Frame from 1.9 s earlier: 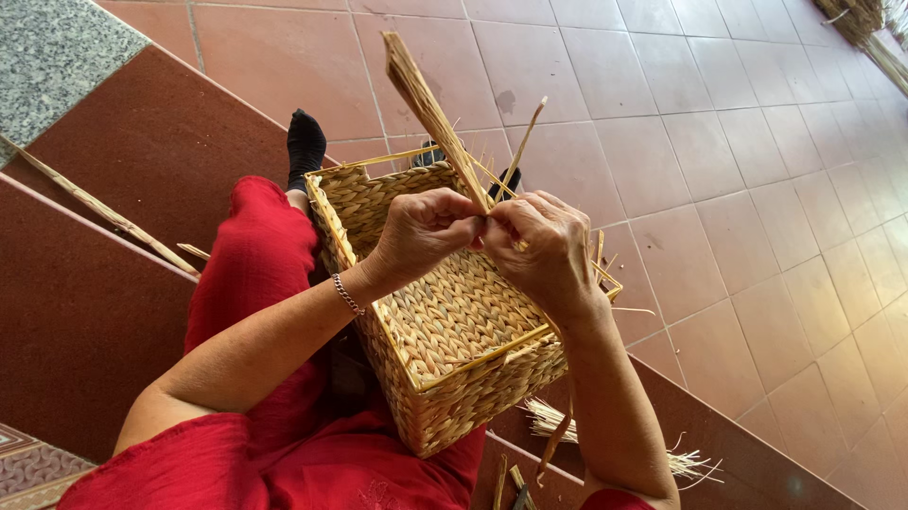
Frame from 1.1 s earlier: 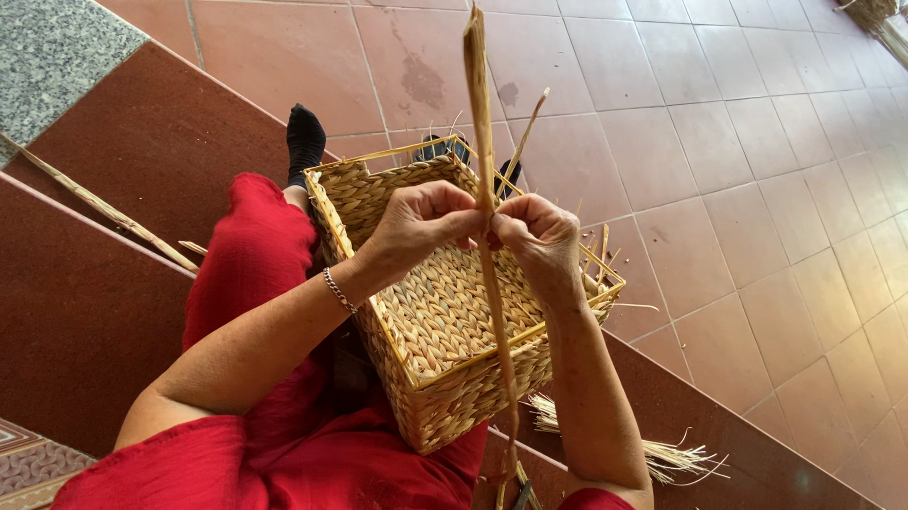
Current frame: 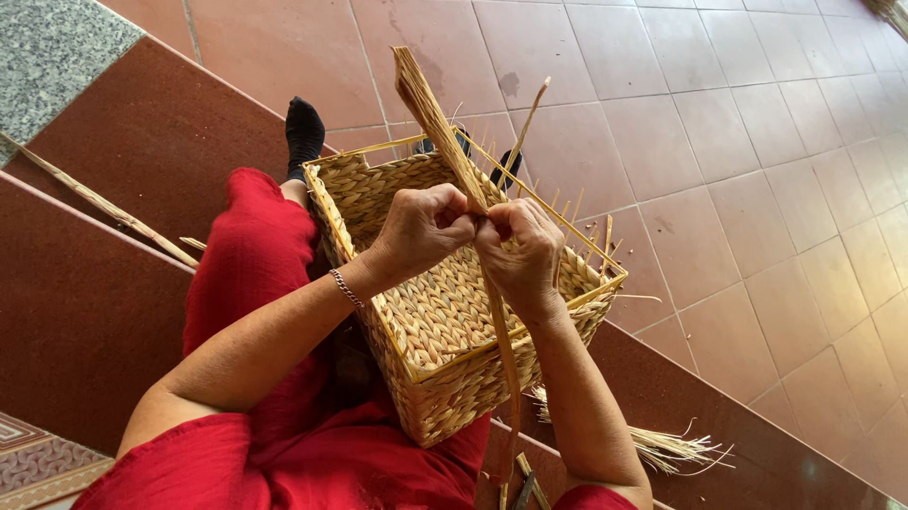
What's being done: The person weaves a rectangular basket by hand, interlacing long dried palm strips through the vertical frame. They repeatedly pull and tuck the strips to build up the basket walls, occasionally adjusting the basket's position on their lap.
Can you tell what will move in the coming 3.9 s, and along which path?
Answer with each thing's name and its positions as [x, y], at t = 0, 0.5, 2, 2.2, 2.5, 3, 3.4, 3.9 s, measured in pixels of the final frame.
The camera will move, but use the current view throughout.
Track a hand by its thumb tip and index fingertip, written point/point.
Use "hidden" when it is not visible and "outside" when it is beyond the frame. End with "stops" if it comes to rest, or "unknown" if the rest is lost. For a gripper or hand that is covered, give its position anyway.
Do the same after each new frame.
long flat dried palm strip: [485, 248] [547, 195] [615, 305] [605, 267] [604, 213] [539, 207] [524, 211] [521, 204]
narrow dried palm strip: hidden [411, 147] hidden [141, 287] stops
left hand: [475, 218]/[467, 215] [356, 124]/[366, 121] unknown
right hand: [489, 218]/[491, 222] [641, 211]/[620, 201] [749, 306]/[742, 309] [727, 258]/[714, 247] [663, 200]/[666, 190] [606, 182]/[603, 178] [708, 165]/[708, 161] [793, 195]/[785, 193]

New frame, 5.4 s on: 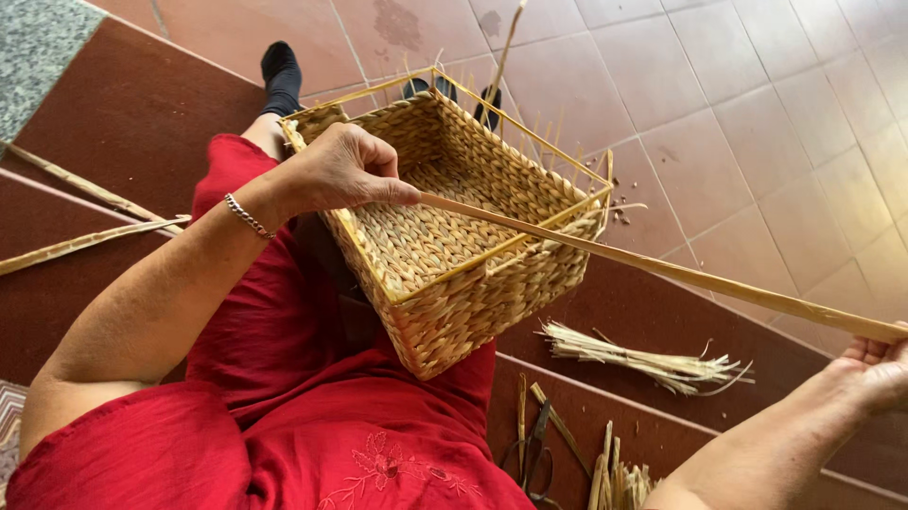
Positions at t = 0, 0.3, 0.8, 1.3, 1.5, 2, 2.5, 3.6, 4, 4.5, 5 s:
rectangular woven basket: [447, 227] [447, 227] [447, 227] [447, 227] [447, 227] [447, 227] [447, 227] [436, 212] [429, 212] stops
long flat dried palm strip: [624, 256] [616, 296] [517, 293] [475, 281] [521, 307] [499, 266] [496, 294] [544, 283] [486, 165] [594, 277] [498, 203]
left hand: [410, 198]/[398, 202] [428, 217]/[422, 215] [475, 255]/[472, 249] [467, 230]/[460, 234] [419, 135]/[418, 148] [477, 251]/[479, 228] [457, 244]/[456, 245] [471, 279]/[467, 276] [442, 290]/[460, 266] [456, 282]/[478, 253] [453, 287]/[488, 237]
right hand: outside [890, 392]/[886, 389] [662, 318]/[658, 305] [488, 300]/[489, 307] [523, 312]/[519, 320] [504, 276]/[499, 272] [514, 306]/[512, 312] [553, 288]/[575, 281] [452, 152]/[458, 153] [397, 152]/[398, 129] [478, 295]/[480, 269]

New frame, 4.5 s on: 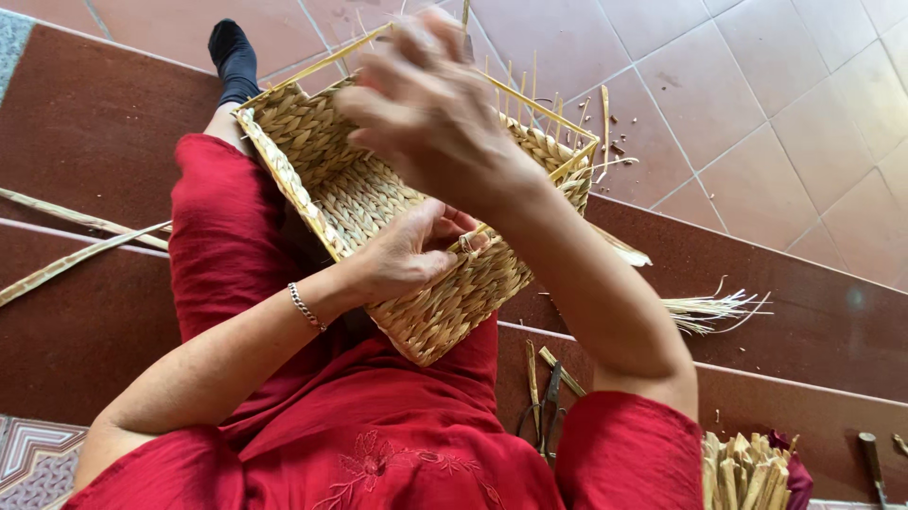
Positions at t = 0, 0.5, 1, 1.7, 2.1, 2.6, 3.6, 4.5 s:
rectangular woven basket: [414, 195] [413, 192] [410, 194] [405, 189] [403, 191] [400, 191] [396, 197] [422, 170]
long flat dried palm strip: [596, 234] [484, 169] [471, 55] [471, 279] [502, 305] [540, 325] [539, 354] [567, 333]
left hand: [452, 257]/[471, 225] [448, 265]/[479, 206] [435, 161]/[407, 81] [499, 216]/[496, 222] [495, 215]/[484, 208] [516, 185]/[514, 192] [548, 149]/[536, 173] [522, 160]/[527, 126]
right hand: [363, 131]/[358, 105] [477, 268]/[475, 240] [458, 299]/[471, 287] [475, 338]/[502, 337] [509, 343]/[526, 350] [550, 396]/[570, 407] [576, 393]/[584, 395] [622, 410]/[620, 428]

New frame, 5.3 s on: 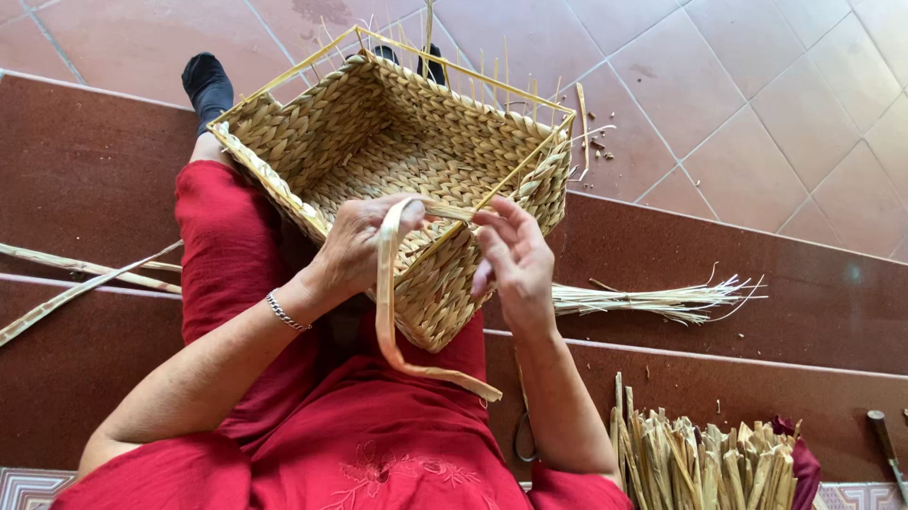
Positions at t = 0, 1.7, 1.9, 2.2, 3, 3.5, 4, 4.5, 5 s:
long flat dried palm strip: [386, 305] [230, 146] [326, 154] [375, 164] [392, 140] [351, 174] [346, 169] [341, 168] [460, 266]
left hand: [418, 209]/[427, 207] [31, 46]/[18, 22] [317, 150]/[346, 146] [438, 229]/[436, 209] [463, 246]/[461, 228] [457, 240]/[458, 231] [453, 226]/[453, 221] [451, 225]/[454, 220] [446, 233]/[460, 229]
right hand: [494, 228]/[488, 211] [461, 253]/[469, 218] [466, 253]/[475, 223] [466, 253]/[475, 222] [466, 256]/[483, 219] [465, 260]/[478, 248] [480, 278]/[488, 268] [479, 250]/[477, 252] [527, 391]/[529, 391]

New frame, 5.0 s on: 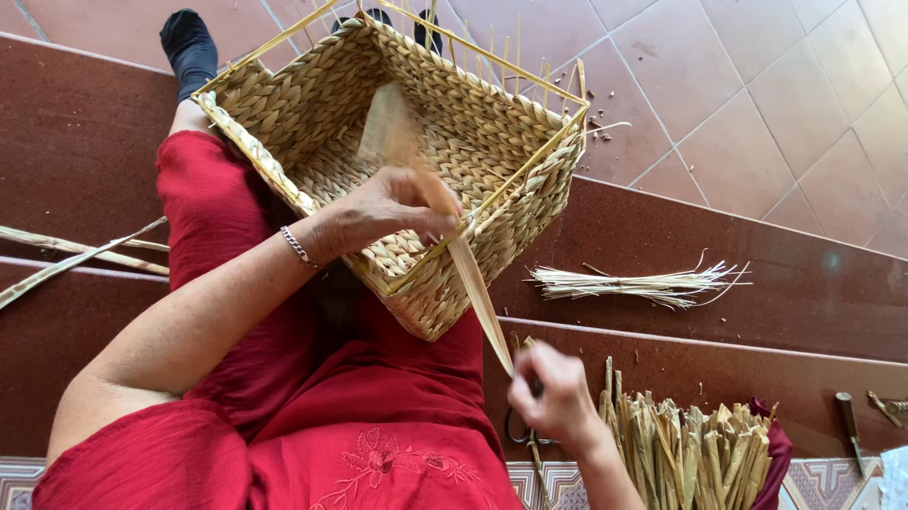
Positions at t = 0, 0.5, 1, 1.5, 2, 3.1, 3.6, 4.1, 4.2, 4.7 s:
long flat dried palm strip: [457, 248] [477, 345] [478, 357] [482, 354] [477, 359] [218, 67] [257, 118] [241, 117] [265, 105] [334, 160]
left hand: [444, 215]/[458, 210] [439, 222]/[459, 216] [484, 224]/[453, 208] [427, 235]/[431, 228] [444, 229]/[434, 221] [226, 49]/[237, 67] outside unknown
right hand: [520, 373]/[522, 374] [511, 463]/[507, 466] [495, 336]/[495, 315] [456, 305]/[464, 317] [460, 319]/[453, 334] [459, 232]/[476, 226] [442, 262]/[454, 238] [431, 273]/[450, 245] [431, 274]/[452, 245] [437, 266]/[453, 238]

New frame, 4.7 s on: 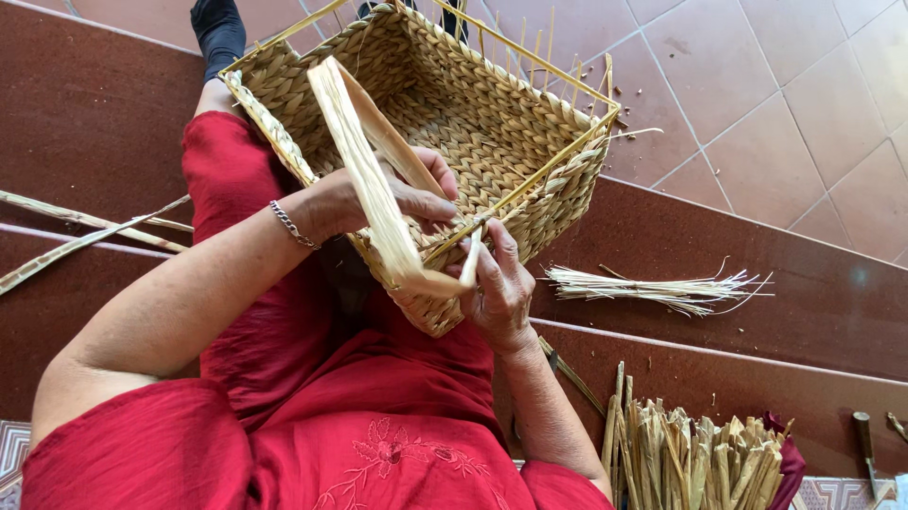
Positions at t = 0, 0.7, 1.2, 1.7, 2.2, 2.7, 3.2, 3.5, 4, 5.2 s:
long flat dried palm strip: [355, 149] [423, 133] [405, 130] [415, 123] [476, 284] [490, 343] [487, 348] [471, 334] [472, 293] [291, 115]
left hand: [451, 212]/[453, 199] [461, 225]/[467, 215] [464, 224]/[470, 203] [461, 224]/[468, 207] [459, 225]/[471, 217] [456, 225]/[468, 220] [474, 243]/[465, 226] [446, 241]/[453, 223] [457, 258]/[470, 209] [181, 13]/[187, 21]
right hand: [452, 261]/[470, 234] [457, 256]/[476, 239] [469, 252]/[487, 233] [470, 242]/[480, 246] [513, 377]/[517, 375] [509, 447]/[512, 446] [517, 360]/[520, 338] [464, 286]/[456, 276] [464, 309]/[477, 313] [469, 249]/[480, 237]

